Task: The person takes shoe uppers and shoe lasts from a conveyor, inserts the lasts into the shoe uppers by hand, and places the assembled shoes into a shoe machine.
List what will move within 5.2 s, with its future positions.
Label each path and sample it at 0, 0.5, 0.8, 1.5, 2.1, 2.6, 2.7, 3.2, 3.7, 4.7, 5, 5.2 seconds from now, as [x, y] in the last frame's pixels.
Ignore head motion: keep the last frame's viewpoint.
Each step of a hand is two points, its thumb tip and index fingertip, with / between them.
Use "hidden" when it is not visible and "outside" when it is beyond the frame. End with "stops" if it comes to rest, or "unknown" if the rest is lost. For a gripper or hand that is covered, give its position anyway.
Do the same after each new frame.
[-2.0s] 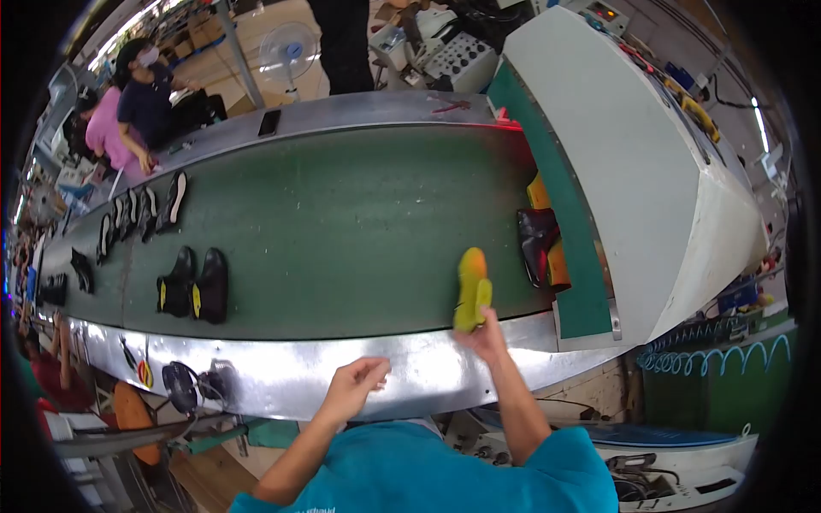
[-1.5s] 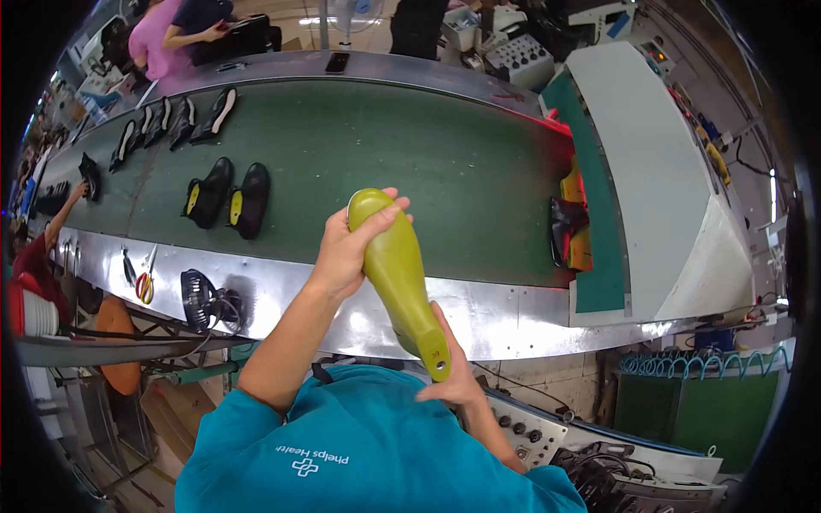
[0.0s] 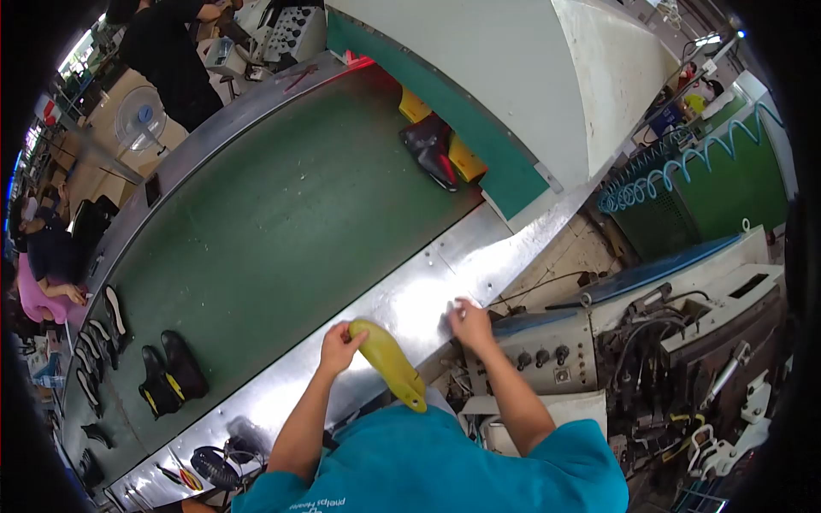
yellow-green shoe last: [389, 363] [385, 360] [387, 366] [387, 366] [387, 366] [416, 396] [421, 401] [412, 388] [413, 398] [379, 464] [437, 504] outside
black leather boot upper: [431, 150] [426, 149] [377, 250] [331, 414] [397, 415] [399, 371] [393, 362] [388, 351] [383, 354] [394, 436] [439, 451] [461, 473]
left hand: [365, 333]/[361, 333] [352, 324]/[337, 317] [379, 279]/[355, 240] [254, 408]/[252, 392] [359, 391]/[360, 387] [385, 358]/[383, 351] [378, 346]/[373, 343] [369, 317]/[358, 315] [364, 319]/[362, 324] [374, 383]/[383, 391] [449, 418]/[444, 415] [521, 459]/[508, 444]
right hand: [453, 313]/[457, 300] [437, 198]/[444, 185] [378, 234]/[388, 226] [395, 436]/[378, 426] [445, 418]/[432, 426] [433, 372]/[416, 367] [430, 370]/[411, 364] [427, 366]/[420, 367] [434, 375]/[420, 379] [390, 501]/[431, 486] outside/[471, 507] outside/[494, 509]

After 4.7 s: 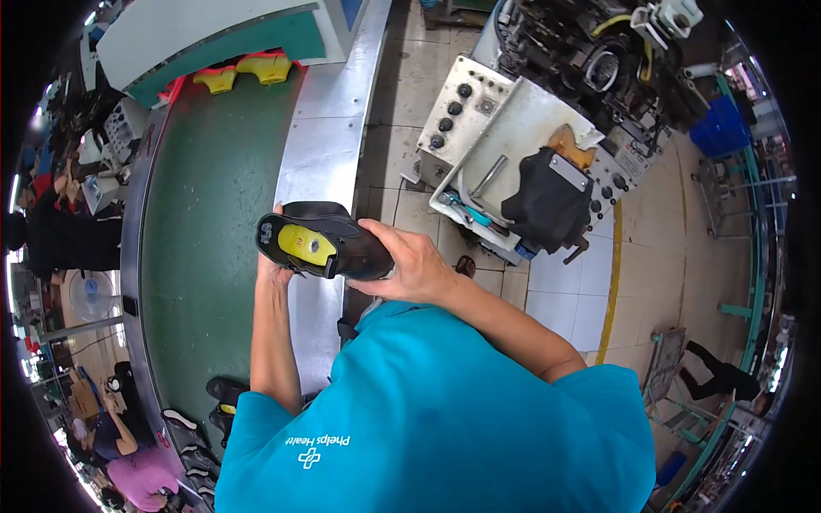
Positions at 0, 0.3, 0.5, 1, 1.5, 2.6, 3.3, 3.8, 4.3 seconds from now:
yellow-green shoe last: [305, 245] [392, 238] [479, 283] [617, 296] [629, 188] [622, 105] [604, 121] stops
black leather boot upper: [340, 237] [382, 207] [440, 217] [592, 219] [615, 137] [615, 79] [602, 88] stops
left hand: [279, 206]/[296, 209] [330, 161]/[340, 173] [415, 124]/[406, 135] [633, 163]/[604, 155] [618, 95]/[620, 114] [611, 50]/[603, 73] [581, 70]/[589, 82] [600, 63]/[603, 88] [602, 64]/[602, 83]
right hand: [359, 284]/[362, 222] [430, 283]/[439, 217] [511, 268]/[499, 221] [610, 197]/[597, 205] [634, 130]/[617, 132] [636, 82]/[615, 87] [621, 102]/[605, 99] [626, 97]/[601, 93] [624, 94]/[604, 92]

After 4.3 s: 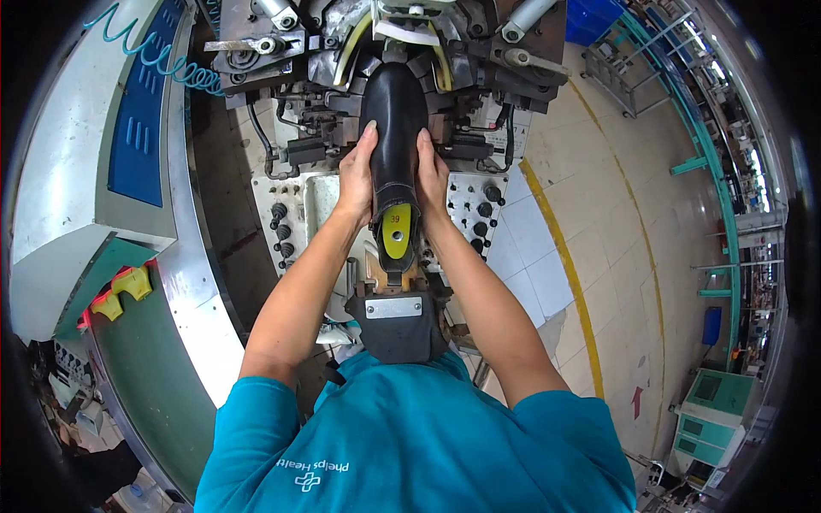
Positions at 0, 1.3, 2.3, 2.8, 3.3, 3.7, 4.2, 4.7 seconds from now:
yellow-green shoe last: [396, 230] [397, 214] hidden hidden [333, 474] [377, 306] [399, 216] [410, 178]
black leather boot upper: [394, 154] [396, 152] hidden hidden [301, 477] [356, 257] [386, 155] [402, 128]
left hand: [369, 125]/[391, 135] [339, 225]/[358, 229] unknown
right hand: [427, 131]/[404, 139] [426, 178]/[406, 185] [346, 295]/[339, 278] unknown

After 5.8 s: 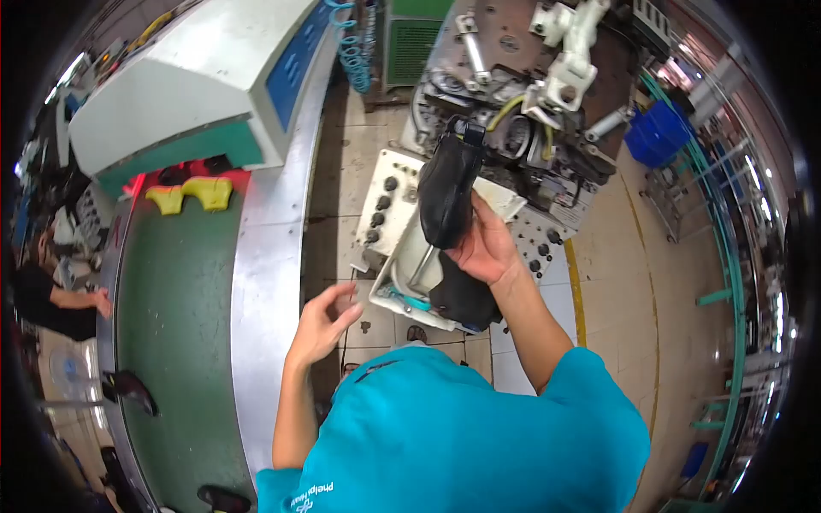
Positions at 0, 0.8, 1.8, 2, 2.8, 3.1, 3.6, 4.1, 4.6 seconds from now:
yellow-green shoe last: hidden hidden hidden hidden hidden hidden [218, 381] [184, 451] [199, 460]
black leather boot upper: [450, 183] [229, 333] [219, 318] [220, 326] [229, 337] [230, 341] [238, 385] [192, 442] [195, 449]
left hand: [361, 310]/[353, 287] [251, 356]/[214, 342] [236, 337]/[201, 327] [247, 345]/[203, 335] [235, 341]/[211, 337] [237, 346]/[211, 342] [229, 385]/[215, 391] [191, 449]/[193, 458] [268, 408]/[250, 422]
right hand: [474, 194]/[446, 192] [250, 327]/[271, 357] [243, 332]/[222, 305] [247, 345]/[224, 316] [191, 306]/[209, 315] [191, 314]/[214, 321] [269, 254]/[283, 264] [304, 303]/[319, 302] [298, 322]/[309, 316]

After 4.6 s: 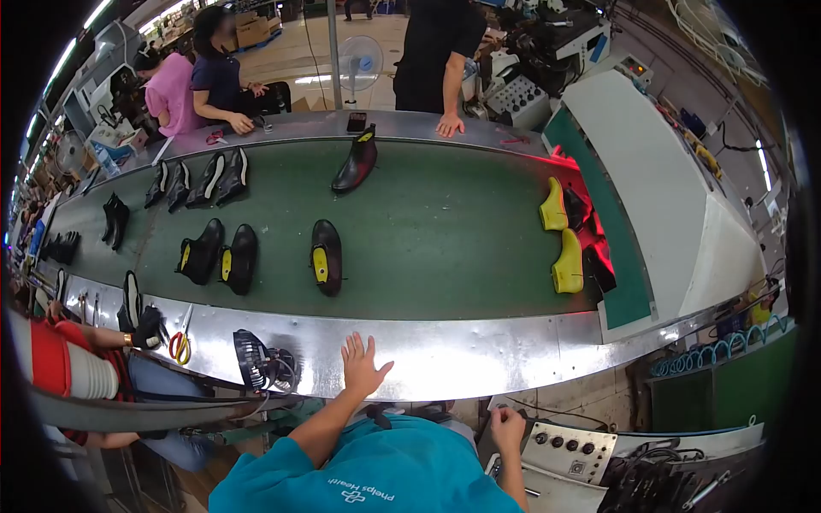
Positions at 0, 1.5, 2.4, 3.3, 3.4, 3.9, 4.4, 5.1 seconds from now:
yellow-green shoe last: [567, 263] [516, 297] [470, 327] [486, 351] [481, 351] [464, 366] stops
left hand: [390, 363]/[369, 337] [442, 324]/[417, 313] [475, 282]/[471, 275] [519, 349]/[517, 330] [513, 349]/[511, 330] [516, 359]/[507, 337] [522, 362]/[515, 342] [523, 361]/[514, 344]
right hand: [494, 409]/[497, 417] [536, 306]/[525, 308] [475, 375]/[490, 355] [499, 342]/[527, 305] [502, 342]/[520, 312] [512, 347]/[508, 323] [522, 351]/[527, 336] [521, 338]/[517, 320]

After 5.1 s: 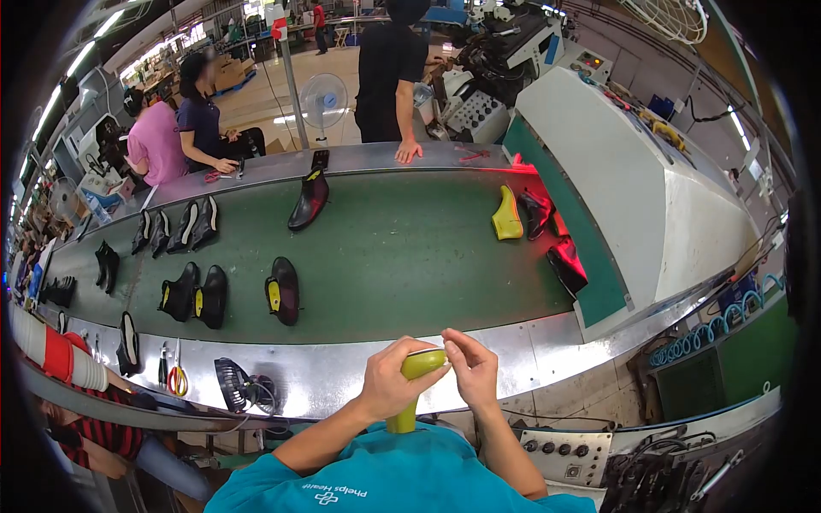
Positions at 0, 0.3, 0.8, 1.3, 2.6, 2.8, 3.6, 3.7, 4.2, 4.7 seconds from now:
yellow-green shoe last: [413, 381] [413, 383] [411, 381] [406, 374] [396, 364] [380, 346] [378, 342] [381, 347] [428, 363] [456, 379]
left hand: [444, 369]/[432, 352] [447, 370]/[436, 352] [440, 371]/[431, 352] [433, 357]/[423, 338] [412, 332]/[402, 319] [372, 295]/[367, 290] [338, 297]/[353, 302] [344, 300]/[355, 303] [406, 315]/[405, 321] [443, 333]/[441, 339]
right hand: [450, 347]/[446, 330] [442, 349]/[434, 331] [442, 351]/[430, 338] [449, 341]/[438, 332] [445, 311]/[445, 297] [444, 345]/[449, 324] [409, 385]/[428, 351] [412, 390]/[431, 360] [440, 413]/[456, 387] [461, 422]/[470, 415]

